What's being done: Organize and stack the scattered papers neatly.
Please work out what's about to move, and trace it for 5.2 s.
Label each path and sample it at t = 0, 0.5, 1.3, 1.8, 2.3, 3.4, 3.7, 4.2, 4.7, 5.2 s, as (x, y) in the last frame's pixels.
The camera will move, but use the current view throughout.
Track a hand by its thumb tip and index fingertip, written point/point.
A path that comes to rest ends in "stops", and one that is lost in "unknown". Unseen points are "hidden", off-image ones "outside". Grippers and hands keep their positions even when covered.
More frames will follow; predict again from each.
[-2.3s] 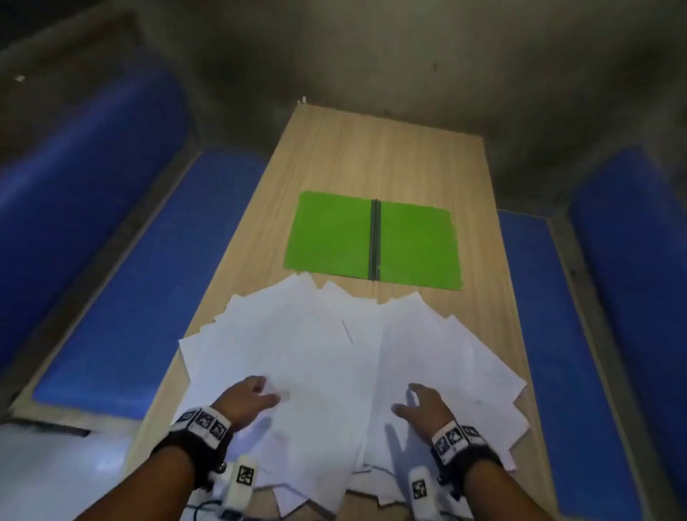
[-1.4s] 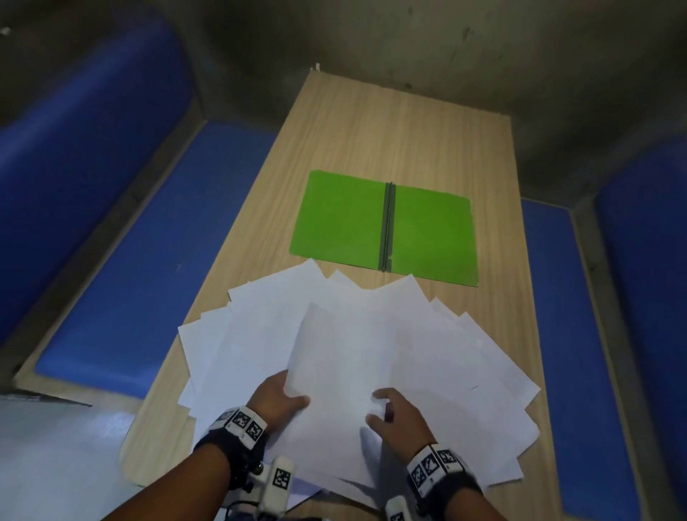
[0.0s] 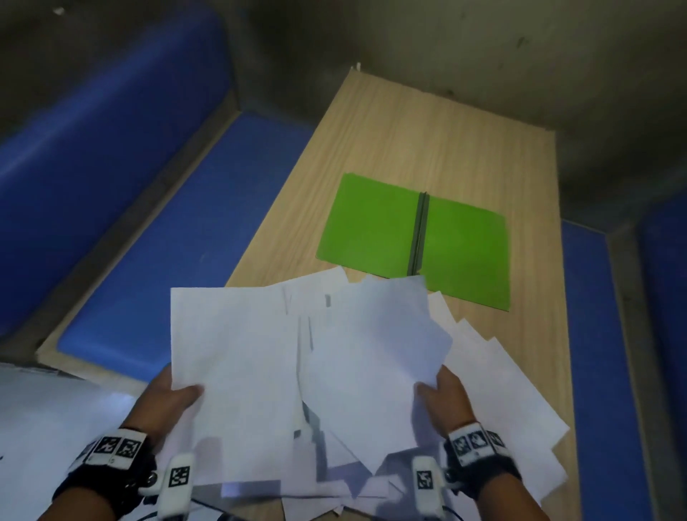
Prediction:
stack of white papers: (236, 381) (369, 404) (327, 400) (283, 397) (248, 395) (182, 407) (169, 394) (228, 395) (229, 397) (238, 396)
few loose white sheets: hidden hidden (426, 374) (414, 388) (389, 388) hidden hidden hidden hidden hidden
small bunch of white sheets: hidden hidden hidden hidden hidden (281, 417) (304, 406) (393, 427) (385, 428) (368, 388)
left hand: (197, 393)/(198, 361) (318, 403)/(321, 384) (297, 423)/(291, 395) (254, 422)/(245, 395) (221, 420)/(216, 397) (160, 427)/(137, 414) (149, 421)/(138, 408) (200, 418)/(201, 398) (201, 424)/(202, 401) (210, 422)/(206, 402)
right hand: (421, 386)/(417, 371) (426, 407)/(431, 397) (443, 374)/(470, 366) (464, 385)/(468, 386) (439, 419)/(438, 410) (328, 376)/(312, 351) (340, 371)/(338, 354) (430, 408)/(445, 370) (430, 405)/(444, 399) (397, 382)/(405, 385)

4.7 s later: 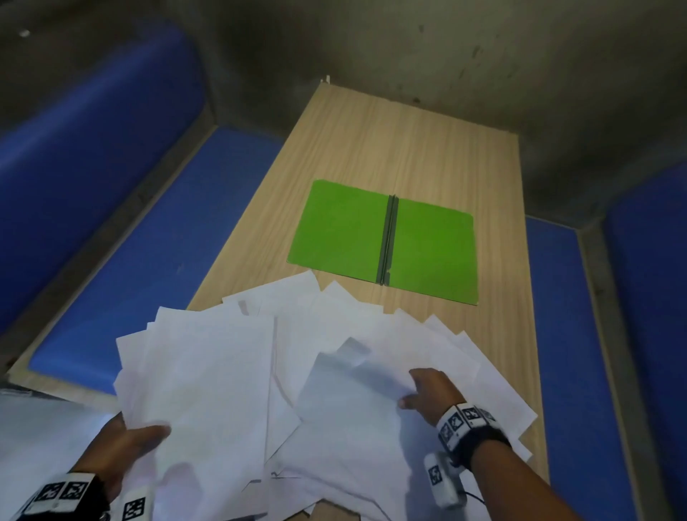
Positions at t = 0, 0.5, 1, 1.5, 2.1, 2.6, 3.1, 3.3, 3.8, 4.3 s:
stack of white papers: (199, 403) (208, 401) (206, 408) (210, 410) (232, 403) (334, 386) (357, 388) (387, 351) (410, 293) (376, 344)
small bunch of white sheets: (354, 424) (338, 386) (358, 357) (419, 453) (411, 469) hidden hidden hidden hidden hidden
left hand: (167, 430)/(169, 408) (176, 427)/(173, 408) (172, 432)/(172, 414) (175, 432)/(175, 412) (210, 419)/(203, 396) (292, 402)/(286, 380) (327, 392)/(316, 361) (330, 384)/(328, 335) (331, 325)/(317, 296) (350, 338)/(336, 310)
right hand: (397, 399)/(411, 393) (366, 378)/(375, 381) (390, 357)/(399, 339) (449, 422)/(443, 402) (446, 414)/(448, 415) (380, 388)/(385, 367) (397, 398)/(397, 373) (431, 382)/(427, 357) (434, 371)/(445, 343) (399, 358)/(414, 333)

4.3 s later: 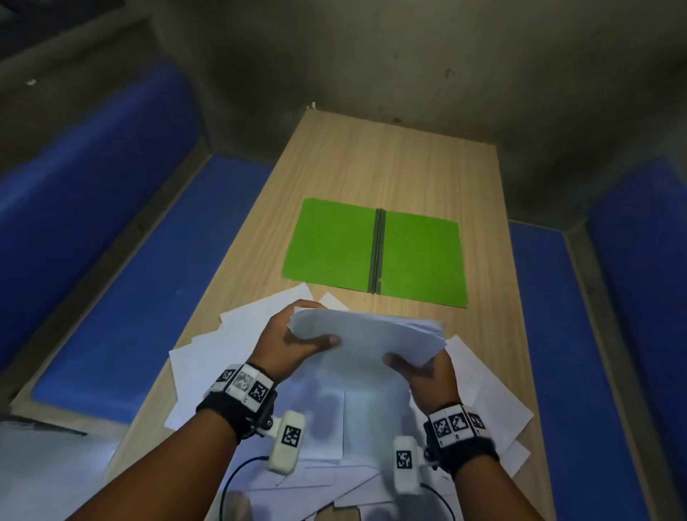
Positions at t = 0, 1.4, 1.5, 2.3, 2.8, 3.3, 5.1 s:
stack of white papers: (365, 346) (378, 353) (375, 355) (361, 364) (211, 377) (214, 410) (230, 415)
fanned bunch of white sheets: hidden hidden hidden hidden (314, 384) (309, 383) (374, 396)
left hand: (338, 340)/(325, 316) (323, 319)/(322, 311) (327, 314)/(325, 314) (327, 378)/(320, 365) (169, 388)/(168, 387) (182, 417)/(173, 420) (197, 426)/(192, 424)
right hand: (387, 358)/(401, 333) (397, 377)/(420, 345) (395, 376)/(415, 346) (378, 382)/(390, 377) (336, 360)/(356, 373) (318, 376)/(326, 378) (392, 405)/(400, 395)

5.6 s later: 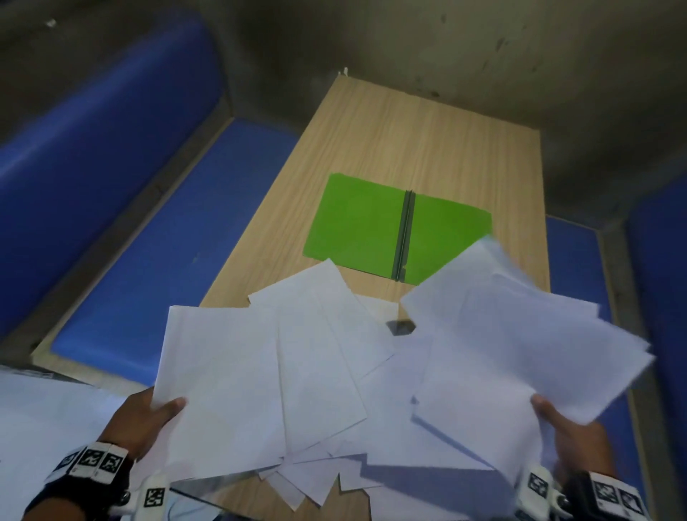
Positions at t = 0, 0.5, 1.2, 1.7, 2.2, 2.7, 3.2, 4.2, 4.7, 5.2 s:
stack of white papers: (220, 389) (221, 393) (220, 389) (293, 376) (316, 381) (300, 386) (341, 402) (376, 324) (367, 341) (374, 338)
fanned bunch of white sheets: (510, 360) (509, 307) (328, 385) (446, 374) (432, 404) (441, 399) hidden hidden hidden hidden
left hand: (183, 401)/(178, 401) (183, 401)/(179, 400) (197, 396)/(194, 392) (269, 393)/(268, 382) (292, 392)/(288, 383) (266, 376)/(268, 390) (286, 411)/(274, 400) (346, 344)/(327, 331) (337, 338)/(328, 322) (343, 342)/(339, 328)
right hand: (531, 396)/(544, 402) (539, 342)/(546, 339) (357, 391)/(362, 380) (441, 406)/(443, 402) (443, 441)/(454, 432) (460, 432)/(468, 408) (405, 402)/(423, 389) (424, 370)/(442, 347) (456, 376)/(475, 352) (435, 389)/(438, 384)

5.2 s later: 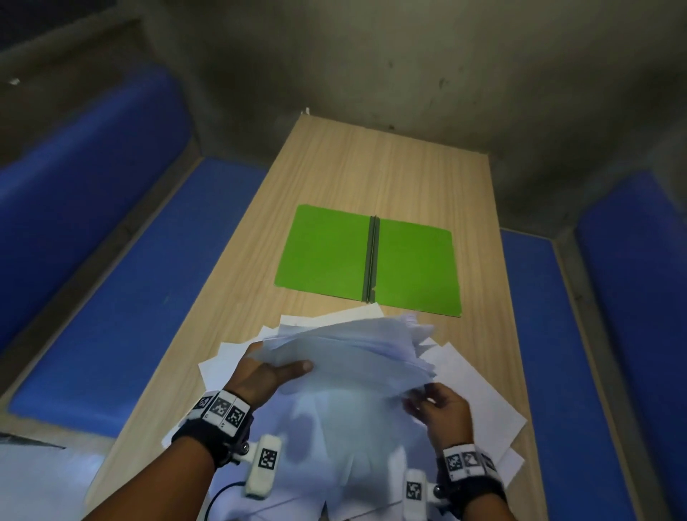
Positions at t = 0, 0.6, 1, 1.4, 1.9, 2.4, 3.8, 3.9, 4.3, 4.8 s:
stack of white papers: (343, 360) (350, 355) (354, 339) (350, 356) (339, 360) (342, 362) (366, 369) (360, 376) (364, 365) (363, 367)
left hand: (313, 366)/(307, 353) (316, 365)/(304, 343) (312, 355)/(304, 338) (313, 365)/(306, 345) (309, 366)/(308, 343) (308, 373)/(306, 353) (331, 373)/(324, 352) (331, 381)/(320, 348) (323, 321)/(321, 326) (319, 342)/(310, 320)
right hand: (407, 404)/(410, 399) (390, 384)/(421, 325) (411, 353)/(417, 338) (456, 348)/(457, 345) (347, 283)/(346, 286) (402, 330)/(437, 281) (385, 390)/(398, 371) (391, 392)/(415, 355) (412, 348)/(418, 345) (425, 350)/(420, 348)

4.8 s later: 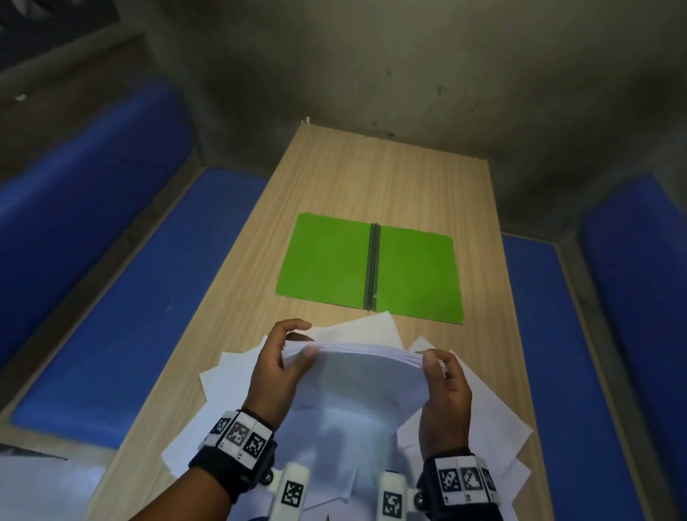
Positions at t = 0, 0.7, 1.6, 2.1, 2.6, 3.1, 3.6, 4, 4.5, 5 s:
stack of white papers: (363, 378) (363, 392) (198, 411) (160, 429) (111, 437) (98, 443) (110, 444) (144, 436) (164, 448) (172, 451)
bunch of white sheets: hidden hidden (374, 362) (293, 418) (285, 437) (283, 446) (401, 467) (394, 459) (376, 431) (444, 350)
left hand: (319, 353)/(310, 330) (333, 397)/(333, 387) (169, 423)/(155, 431) (133, 448)/(116, 451) (86, 457)/(64, 468) (74, 467)/(50, 480) (72, 482)/(56, 506) (125, 460)/(103, 466) (135, 473)/(118, 480) (139, 474)/(123, 479)
right hand: (426, 361)/(421, 358) (372, 401)/(385, 392) (401, 363)/(407, 359) (317, 390)/(324, 363) (312, 396)/(313, 377) (310, 406)/(302, 396) (408, 422)/(406, 401) (410, 426)/(403, 406) (412, 401)/(394, 373) (475, 348)/(480, 331)

